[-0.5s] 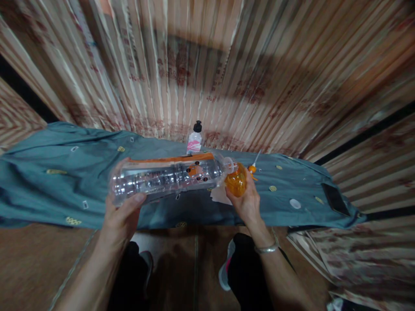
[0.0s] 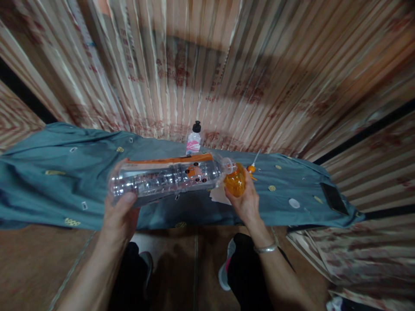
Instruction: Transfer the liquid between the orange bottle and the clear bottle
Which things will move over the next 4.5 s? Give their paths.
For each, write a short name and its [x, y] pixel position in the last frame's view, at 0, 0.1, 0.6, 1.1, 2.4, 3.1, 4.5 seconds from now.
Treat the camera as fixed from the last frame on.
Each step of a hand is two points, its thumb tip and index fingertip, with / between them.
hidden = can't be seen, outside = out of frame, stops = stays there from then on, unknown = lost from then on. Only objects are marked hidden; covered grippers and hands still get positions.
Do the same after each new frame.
left hand: [138, 188]/[125, 153] [140, 187]/[127, 157] [140, 189]/[127, 164] stops

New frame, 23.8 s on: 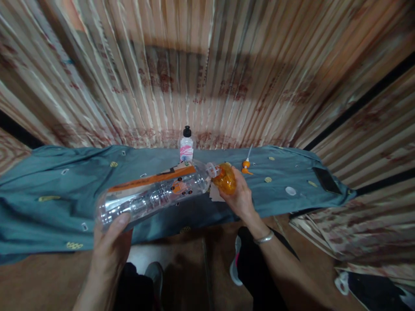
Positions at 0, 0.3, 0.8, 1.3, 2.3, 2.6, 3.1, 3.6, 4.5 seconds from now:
large clear plastic bottle with orange label: [156, 194] [156, 194] [153, 197] [154, 196] [151, 198] [151, 199] [148, 201] hidden hidden
left hand: [131, 207]/[119, 189] [129, 207]/[119, 185] [120, 222]/[109, 195] [128, 212]/[116, 187] [126, 210]/[115, 195] [125, 212]/[115, 195] [125, 213]/[109, 192] unknown

